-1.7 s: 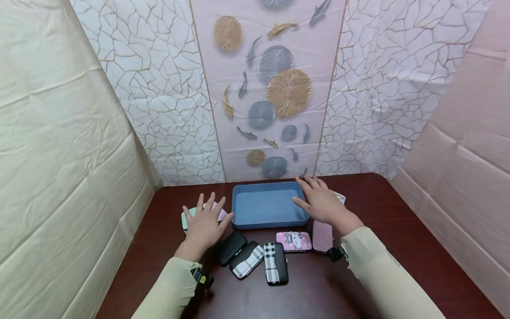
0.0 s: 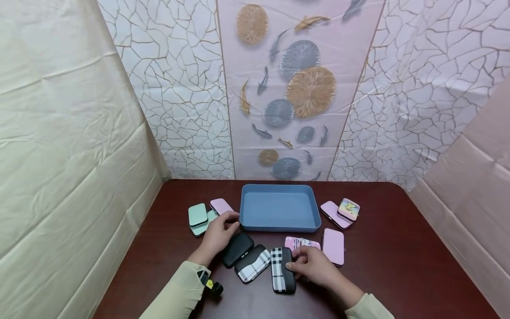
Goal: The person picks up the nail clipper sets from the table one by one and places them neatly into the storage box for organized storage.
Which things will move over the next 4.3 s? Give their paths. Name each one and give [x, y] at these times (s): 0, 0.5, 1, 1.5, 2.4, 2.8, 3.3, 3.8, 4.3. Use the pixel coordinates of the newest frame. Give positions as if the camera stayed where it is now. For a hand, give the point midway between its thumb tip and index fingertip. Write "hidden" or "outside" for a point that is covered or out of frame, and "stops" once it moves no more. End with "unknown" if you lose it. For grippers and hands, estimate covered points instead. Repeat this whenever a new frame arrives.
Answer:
black and white plaid case: [283, 270] [280, 241] [271, 208] [257, 204] [251, 214] stops
right hand: [293, 262] [291, 234] [282, 200] [268, 197] [262, 207] [262, 209] [263, 207] [289, 214] [313, 246]

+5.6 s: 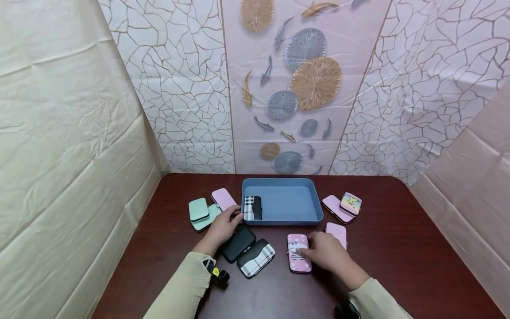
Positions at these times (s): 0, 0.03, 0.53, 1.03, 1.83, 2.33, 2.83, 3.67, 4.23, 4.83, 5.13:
pink cartoon print case: [299, 253] [299, 253] [296, 253] [294, 233] [280, 207] [275, 205] [271, 207] stops
right hand: [306, 248] [306, 248] [305, 246] [301, 226] [289, 203] [283, 201] stops

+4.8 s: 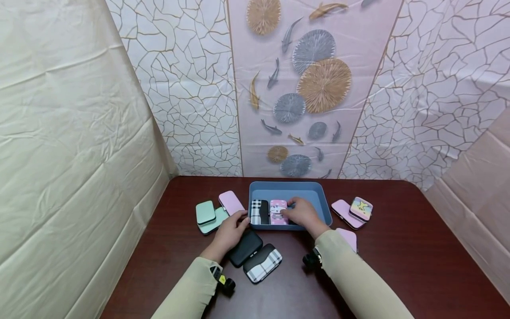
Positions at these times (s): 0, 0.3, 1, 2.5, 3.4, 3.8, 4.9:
plain pink case: [347, 240] [347, 240] [347, 240] [342, 249] [314, 213] [302, 210] [298, 213]
right hand: [289, 208] [289, 207] [301, 204] [350, 248] [324, 210] [312, 206] [308, 211]

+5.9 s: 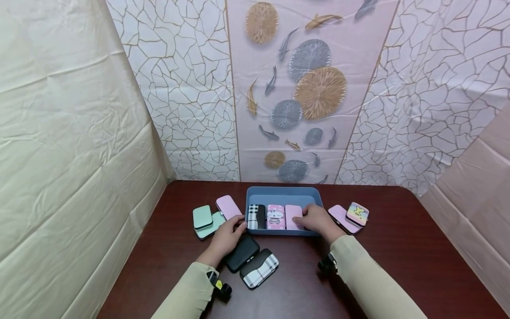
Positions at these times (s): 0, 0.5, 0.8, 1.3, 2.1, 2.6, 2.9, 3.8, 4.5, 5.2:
black and white plaid case: [259, 269] [259, 269] [259, 269] [259, 269] [254, 268] [262, 270] [279, 273] [297, 270] [312, 231] [314, 214]
right hand: [303, 217] [302, 210] [288, 215] [267, 249] [255, 260] [265, 265] [279, 268] [302, 263] [319, 219] [322, 203]

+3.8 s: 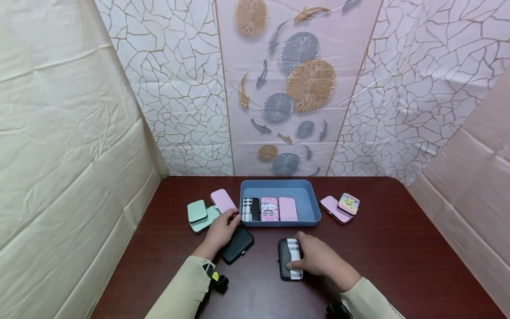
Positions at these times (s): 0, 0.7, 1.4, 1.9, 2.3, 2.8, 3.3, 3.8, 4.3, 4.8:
black and white plaid case: [291, 260] [305, 222] [306, 205] [305, 205] [304, 205] [305, 205] [304, 206] [301, 207] [296, 204] [294, 198]
right hand: [295, 253] [311, 210] [314, 195] [313, 196] [313, 196] [311, 197] [308, 205] [299, 205] [298, 207] [278, 210]

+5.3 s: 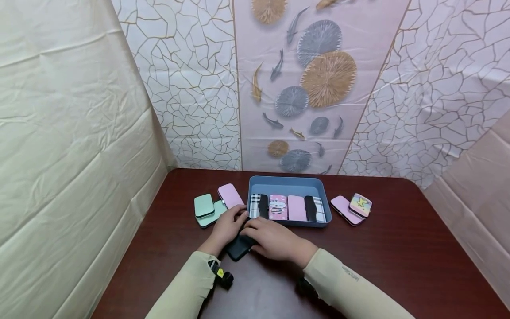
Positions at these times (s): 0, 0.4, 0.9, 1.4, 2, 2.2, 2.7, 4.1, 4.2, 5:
plain black case: [242, 245] [241, 244] [250, 245] [270, 245] [267, 243] [266, 228] [270, 198] [269, 186] stops
right hand: [251, 239] [250, 241] [260, 245] [280, 248] [277, 242] [277, 230] [281, 202] [279, 189] stops

